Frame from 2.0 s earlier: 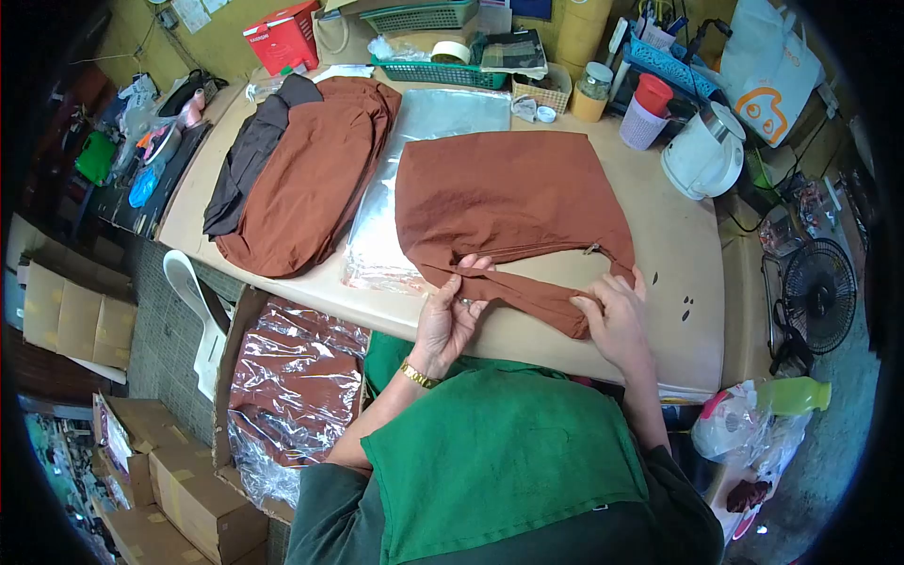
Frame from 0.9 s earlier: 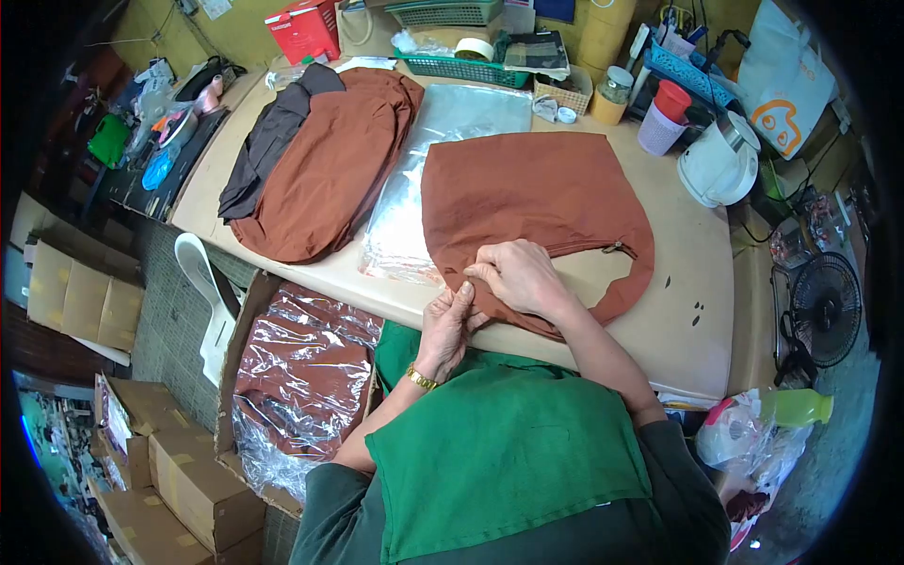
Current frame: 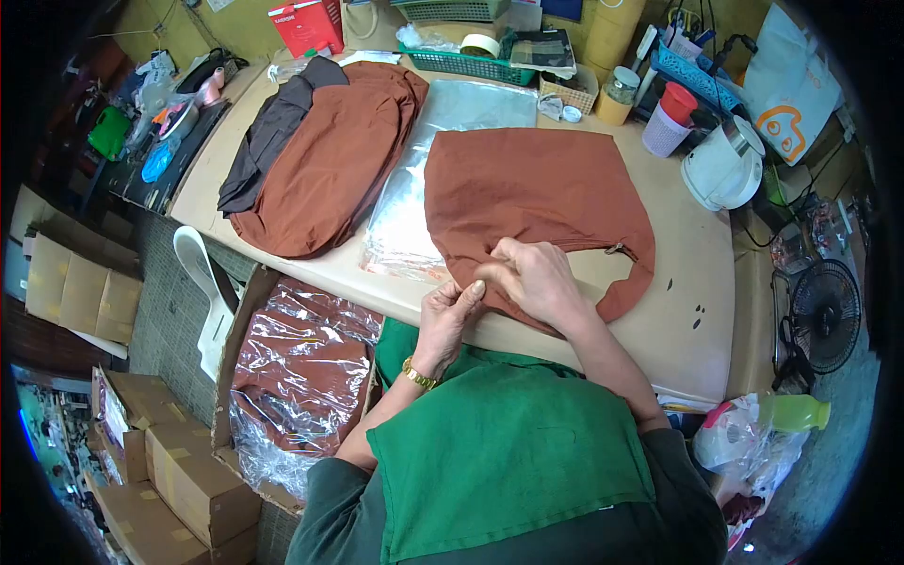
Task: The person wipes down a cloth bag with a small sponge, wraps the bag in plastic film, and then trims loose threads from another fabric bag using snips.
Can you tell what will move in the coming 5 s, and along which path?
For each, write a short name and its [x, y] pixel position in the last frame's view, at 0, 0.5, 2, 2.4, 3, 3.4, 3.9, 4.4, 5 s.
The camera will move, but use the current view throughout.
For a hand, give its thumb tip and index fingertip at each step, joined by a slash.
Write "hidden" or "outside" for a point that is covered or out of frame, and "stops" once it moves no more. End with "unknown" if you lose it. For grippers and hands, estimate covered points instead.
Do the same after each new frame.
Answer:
rust-brown fabric shoulder bag: [534, 198] [524, 194] [529, 261] [529, 261] [530, 261] [539, 229] [565, 163] [547, 222] [539, 225]
left hand: [475, 283]/[477, 293] [418, 258]/[424, 242] [441, 178]/[439, 186] [437, 179]/[437, 185] [438, 182]/[436, 190] [431, 138]/[429, 146] [421, 208]/[436, 200] [448, 250]/[447, 234] [456, 242]/[453, 235]
right hand: [492, 259]/[502, 263] [593, 302]/[597, 291] [615, 220]/[618, 224] [617, 211]/[620, 216] [637, 207]/[634, 216] [647, 189]/[653, 186] [675, 260]/[675, 254] [642, 275]/[649, 259] [635, 286]/[643, 280]

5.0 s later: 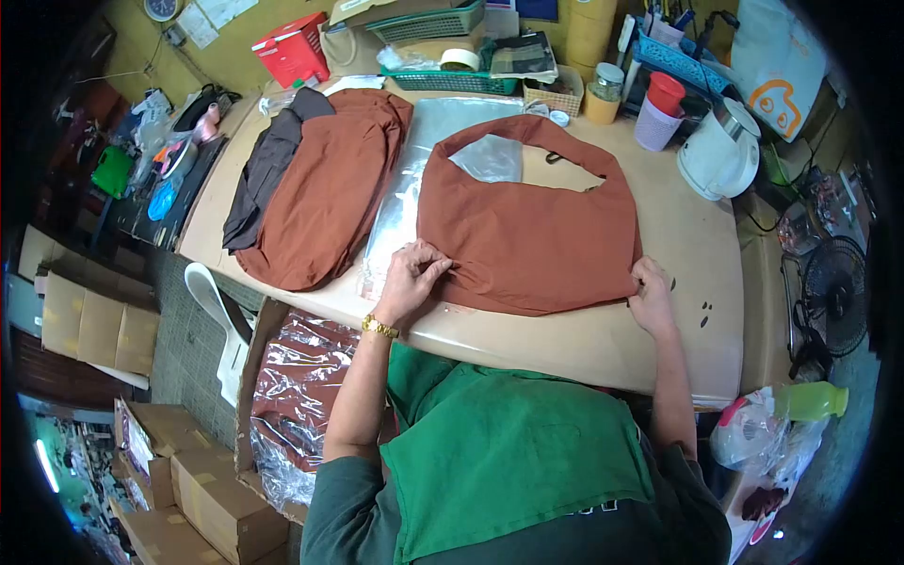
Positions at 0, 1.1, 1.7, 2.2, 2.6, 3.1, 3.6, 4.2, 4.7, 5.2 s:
rust-brown fabric shoulder bag: [530, 240] [525, 247] [531, 258] [529, 258] [524, 256] [508, 249] [514, 258] [518, 262] [539, 273] [539, 259]
left hand: [447, 266]/[445, 259] [442, 286]/[437, 269] [435, 281]/[424, 274] [421, 274]/[416, 273] [423, 277]/[418, 276] [556, 285]/[551, 255] [594, 280]/[593, 283] [602, 279]/[597, 275] [434, 270]/[430, 271] [410, 254]/[401, 259]
right hand: [635, 291]/[642, 285] [625, 297]/[626, 289] [635, 284]/[643, 269] [623, 283]/[640, 283] [616, 285]/[632, 283] [597, 286]/[610, 281] [614, 293]/[617, 287] [601, 283]/[609, 284] [661, 259]/[652, 263] [676, 271]/[670, 284]

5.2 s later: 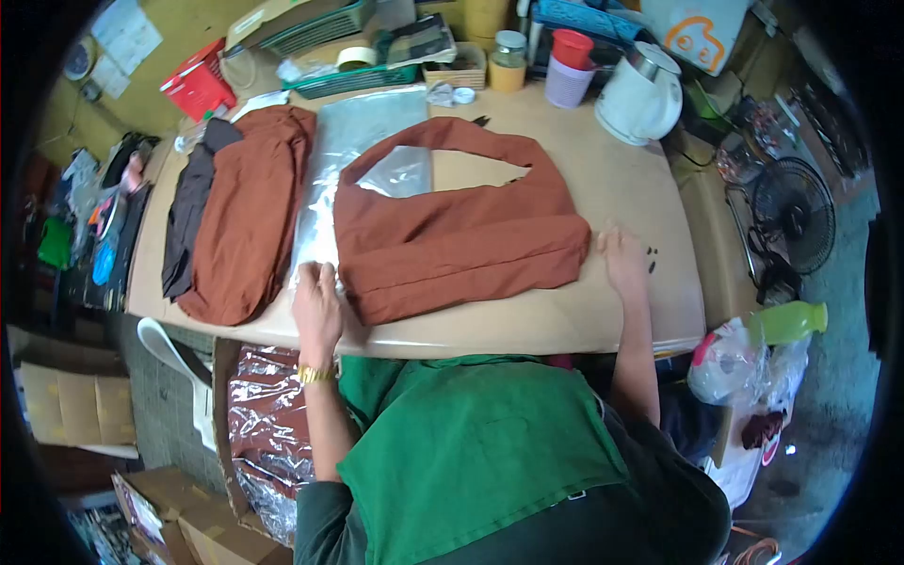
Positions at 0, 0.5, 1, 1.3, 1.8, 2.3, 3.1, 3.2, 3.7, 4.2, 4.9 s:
rust-brown fabric shoulder bag: [459, 240] [445, 243] [447, 255] [443, 255] [452, 252] [444, 256] [437, 256] [438, 254] [463, 256] [460, 264] [464, 267]
left hand: [328, 264]/[322, 270] [311, 257]/[322, 261] [318, 248]/[317, 251] [325, 253]/[313, 249] [369, 319]/[333, 297] [369, 318]/[342, 305] [355, 269]/[353, 276] [344, 268]/[347, 274] [346, 268]/[347, 274] [350, 264]/[336, 259] [368, 302]/[353, 281]
right hand: [609, 223]/[606, 237] [599, 267]/[609, 264] [552, 222]/[551, 233] [541, 234]/[542, 229] [564, 232]/[571, 223] [343, 279]/[354, 275] [429, 268]/[448, 245] [498, 262]/[513, 236] [596, 220]/[606, 215] [615, 269]/[629, 258] [570, 276]/[575, 260]

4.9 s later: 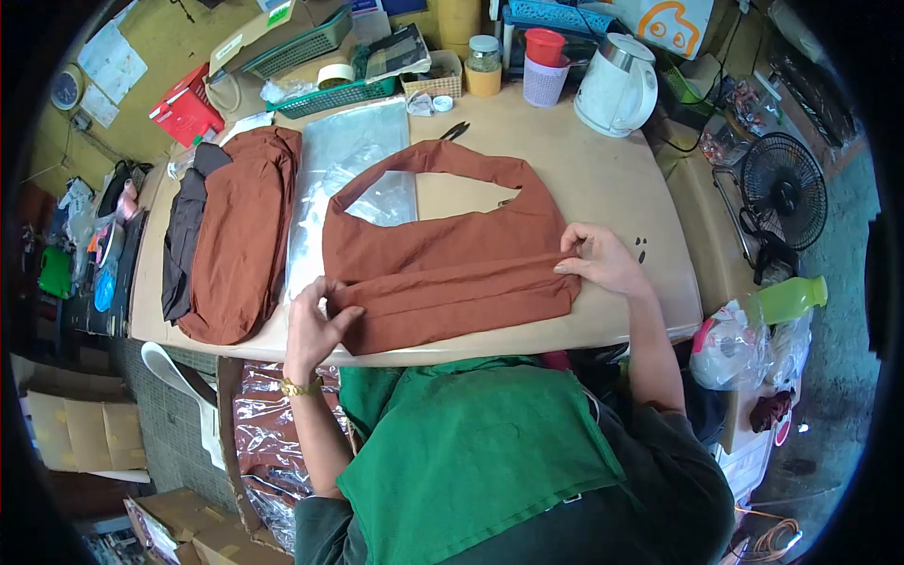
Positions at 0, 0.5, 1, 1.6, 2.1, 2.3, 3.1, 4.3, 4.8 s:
small grey-white sponge: [420, 103] [420, 103] [420, 103] [420, 103] [420, 103] [420, 103] [419, 104] [460, 250] [447, 258]
left hand: [359, 312]/[343, 293] [377, 314]/[380, 308] [364, 355]/[365, 341] [420, 304]/[384, 265] [427, 320]/[387, 280] [425, 320]/[389, 280] [474, 296]/[454, 249] [490, 317]/[462, 266] [486, 318]/[459, 268]
right hand: [555, 272]/[560, 256] [564, 281]/[563, 280] [563, 309]/[573, 290] [495, 284]/[504, 235] [501, 304]/[513, 253] [504, 300]/[515, 248] [423, 112]/[421, 109] [474, 246]/[469, 245] [457, 257]/[450, 255]

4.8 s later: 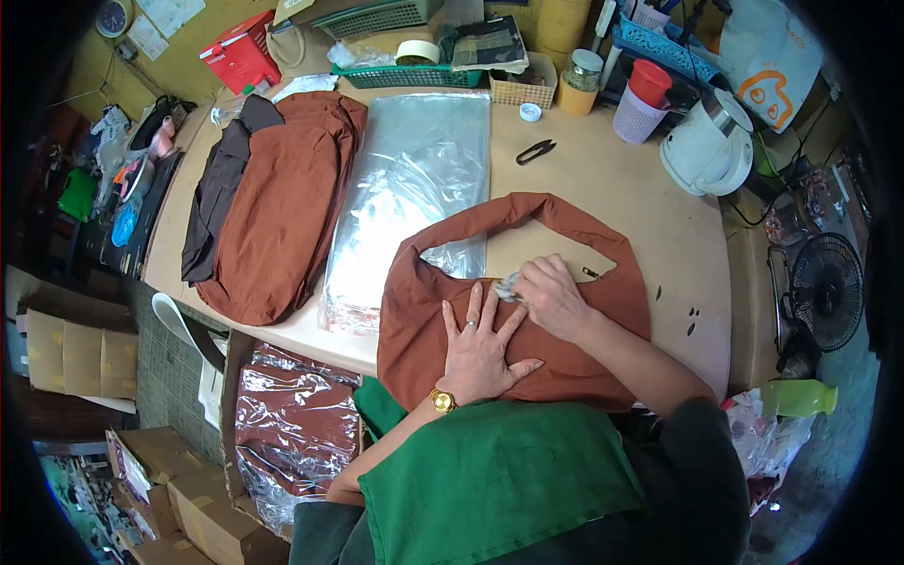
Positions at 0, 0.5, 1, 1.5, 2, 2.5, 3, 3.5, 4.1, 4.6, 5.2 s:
small grey-white sponge: [507, 287] [546, 287] [517, 294] [505, 290] [515, 290] [528, 254] [513, 275] [523, 285] [508, 284] [532, 251] [500, 283]
left hand: [537, 365]/[521, 305] [538, 363]/[523, 304] [539, 365]/[524, 304] [536, 365]/[523, 304] [536, 364]/[522, 304] [536, 363]/[521, 302] [538, 360]/[523, 301] [538, 361]/[522, 301] [536, 362]/[520, 301] [536, 363]/[502, 296] [536, 363]/[497, 292]
right hand: [523, 295]/[517, 292] [563, 285]/[558, 282] [527, 290]/[526, 290] [517, 289]/[513, 288] [531, 290]/[529, 290] [531, 261]/[528, 256] [524, 275]/[526, 272] [531, 282]/[530, 284] [528, 284]/[523, 286] [545, 253]/[540, 246] [522, 284]/[517, 284]

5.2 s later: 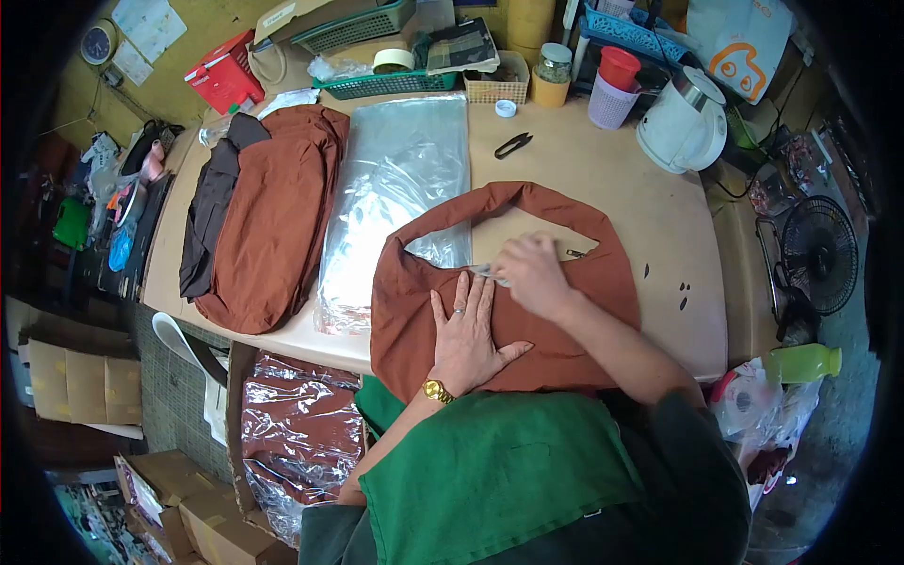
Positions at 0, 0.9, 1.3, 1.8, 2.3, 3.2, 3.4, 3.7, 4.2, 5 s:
rust-brown fabric shoulder bag: [504, 322] [506, 322] [505, 328] [504, 327] [504, 326] [503, 327] [503, 327] [509, 331] [511, 339] [531, 341]
small grey-white sponge: [486, 271] [532, 237] [491, 288] [516, 287] [500, 288] [519, 288] [505, 291] [512, 285] [524, 297] [446, 289]
left hand: [528, 347]/[484, 281] [495, 288]/[492, 258] [496, 331]/[496, 299] [494, 330]/[497, 297] [493, 330]/[494, 298] [497, 328]/[497, 298] [497, 328]/[496, 298] [503, 327]/[504, 300] [443, 259]/[439, 246] [462, 307]/[445, 254]
right hand: [508, 271]/[503, 272] [536, 246]/[535, 238] [507, 287]/[503, 289] [526, 284]/[526, 288] [510, 282]/[507, 292] [526, 285]/[521, 292] [518, 290]/[514, 297] [524, 287]/[521, 289] [534, 300]/[530, 300] [462, 285]/[462, 285]

